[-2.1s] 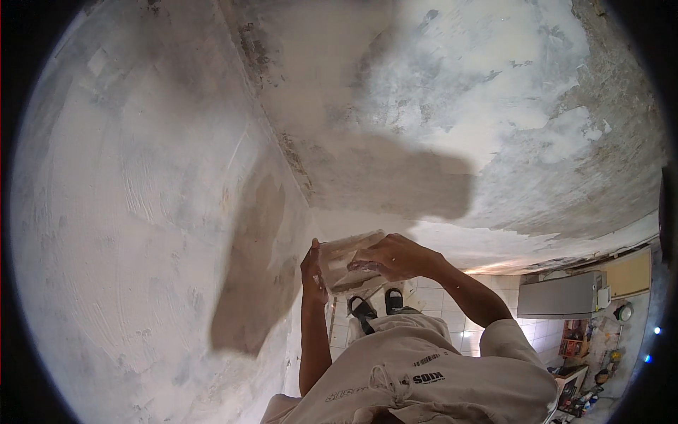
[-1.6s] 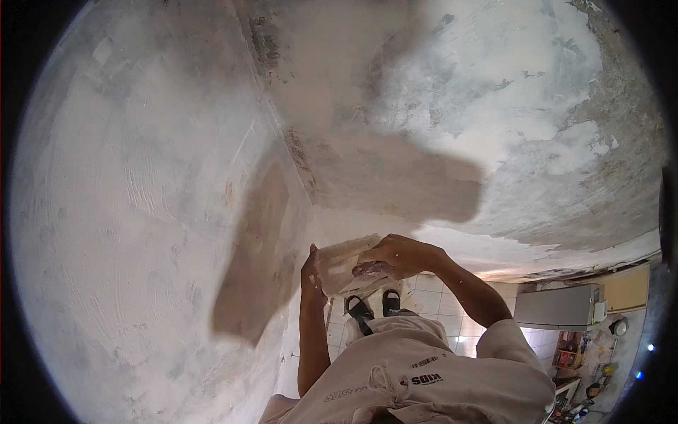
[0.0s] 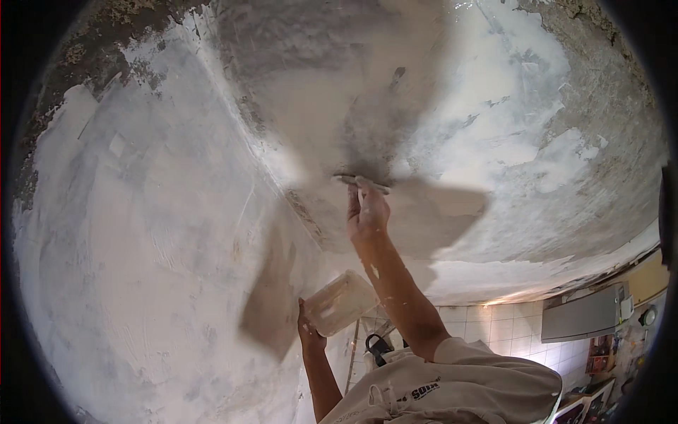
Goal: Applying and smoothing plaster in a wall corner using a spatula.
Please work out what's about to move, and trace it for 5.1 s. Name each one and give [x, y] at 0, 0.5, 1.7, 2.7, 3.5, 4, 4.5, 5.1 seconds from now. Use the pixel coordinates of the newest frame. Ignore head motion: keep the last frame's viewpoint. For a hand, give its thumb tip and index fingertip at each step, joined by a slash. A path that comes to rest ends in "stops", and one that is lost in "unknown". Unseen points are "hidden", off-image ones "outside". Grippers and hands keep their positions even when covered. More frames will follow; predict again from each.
translucent plastic plaster tub: [341, 303] [340, 310] [338, 314] [337, 322] [358, 316] [349, 323] [360, 317] [346, 322]
plaster-covered spatula: [361, 183] [346, 223] [328, 186] [301, 201] [371, 227] [346, 194] [403, 230] [343, 209]
left hand: [299, 304]/[314, 296] [299, 312]/[313, 304] [299, 312]/[313, 308] [303, 318]/[317, 313] [319, 308]/[334, 307] [313, 319]/[325, 315] [320, 314]/[334, 310] [309, 323]/[323, 316]
right hand: [361, 184]/[369, 184] [345, 222]/[346, 221] [352, 188]/[346, 184] [314, 202]/[306, 196] [381, 226]/[375, 213] [362, 202]/[358, 197] [413, 232]/[402, 227] [363, 212]/[352, 210]

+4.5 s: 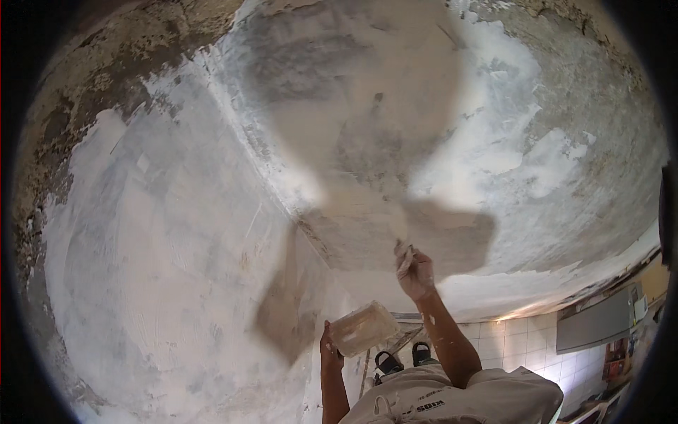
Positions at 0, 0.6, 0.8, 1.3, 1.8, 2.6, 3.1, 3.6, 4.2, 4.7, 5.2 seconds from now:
translucent plastic plaster tub: [363, 329] [350, 334] [359, 326] [368, 323] [354, 337] [348, 341] [354, 337] [356, 334] stops
plaster-covered spatula: [402, 244] [346, 226] [398, 227] [393, 257] [363, 191] [368, 198] [342, 240] [354, 206] [334, 237] [396, 211] [329, 241]
left hand: [325, 325]/[339, 322] [313, 334]/[328, 328] [321, 322]/[336, 319] [330, 320]/[347, 318] [315, 336]/[329, 331] [309, 340]/[324, 336] [317, 332]/[332, 329] [319, 330]/[334, 326] [325, 326]/[340, 324] [319, 330]/[332, 325] [322, 331]/[336, 328]
right hand: [411, 245]/[400, 240] [365, 229]/[355, 227] [413, 235]/[399, 232] [396, 263]/[399, 258] [363, 191]/[370, 187] [383, 202]/[375, 193] [363, 246]/[351, 240] [374, 217]/[364, 206] [353, 244]/[339, 235] [413, 219]/[401, 208] [349, 249]/[336, 243]

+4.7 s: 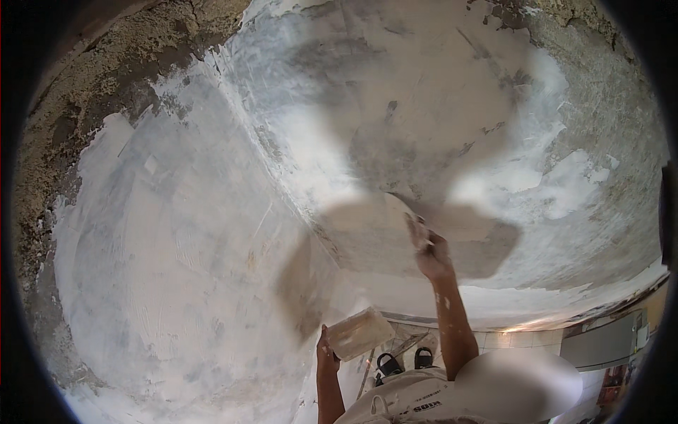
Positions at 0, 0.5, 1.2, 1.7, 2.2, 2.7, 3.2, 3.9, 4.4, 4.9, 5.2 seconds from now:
translucent plastic plaster tub: [359, 333] [361, 335] [364, 317] [350, 331] [352, 348] [340, 359] [343, 354] [363, 328] [366, 333] [372, 340] [374, 341]
plaster-covered spatula: [408, 219] [340, 244] [425, 273] [367, 258] [352, 251] [340, 271] [352, 242] [361, 320] [367, 343] [377, 350] [372, 340]
left hand: [322, 331]/[336, 326] [324, 331]/[339, 329] [322, 313]/[340, 308] [312, 334]/[328, 327] [315, 353]/[330, 347] [306, 365]/[318, 359] [308, 358]/[320, 353] [323, 326]/[335, 320] [327, 330]/[342, 326] [332, 337]/[348, 334] [333, 340]/[346, 335]
right hand: [425, 229]/[414, 217] [359, 253]/[347, 246] [440, 281]/[427, 271] [383, 266]/[379, 257] [363, 245]/[359, 243] [351, 265]/[345, 265] [368, 244]/[360, 239] [371, 325]/[361, 318] [381, 340]/[369, 336] [384, 340]/[377, 339] [383, 334]/[373, 333]

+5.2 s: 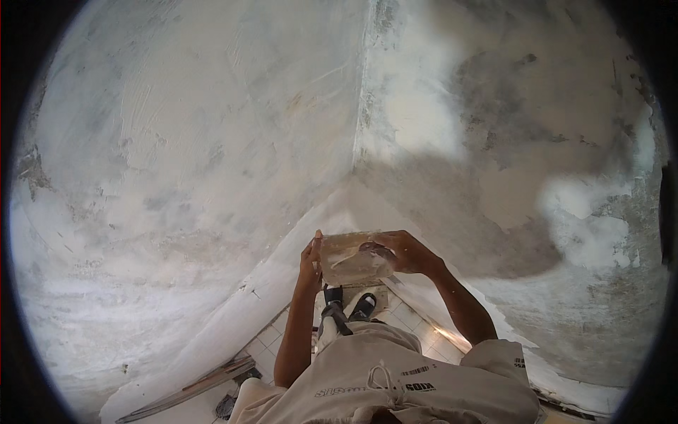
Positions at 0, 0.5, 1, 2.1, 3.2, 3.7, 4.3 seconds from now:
translucent plastic plaster tub: [355, 258] [355, 259] [356, 247] [346, 236] [332, 221] [322, 257] [334, 260]
plaster-covered spatula: [360, 254] [372, 262] [359, 247] [344, 254] [381, 207] [362, 187] [371, 194]
left hand: [317, 235]/[331, 237] [321, 243]/[335, 243] [321, 224]/[334, 228] [308, 215]/[322, 216] [291, 214]/[306, 212] [290, 249]/[302, 250] [306, 257]/[317, 253]
right hand: [374, 254]/[365, 248] [386, 258]/[379, 254] [373, 249]/[366, 239] [363, 253]/[354, 241] [392, 216]/[388, 210] [368, 193]/[365, 191] [377, 205]/[375, 201]

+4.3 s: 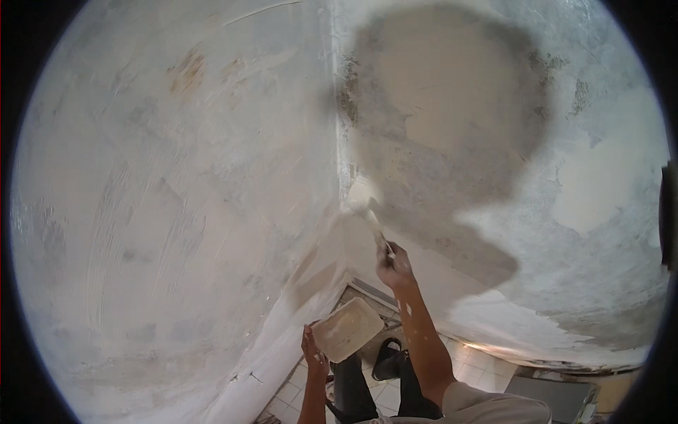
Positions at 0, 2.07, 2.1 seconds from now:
translucent plastic plaster tub: [346, 330] [359, 315] [366, 311]
plaster-covered spatula: [376, 228] [371, 193] [383, 191]
left hand: [307, 335]/[320, 324] [314, 318]/[327, 311] [324, 315]/[333, 307]
right hand: [388, 241]/[383, 236] [385, 208]/[379, 201] [395, 204]/[389, 197]

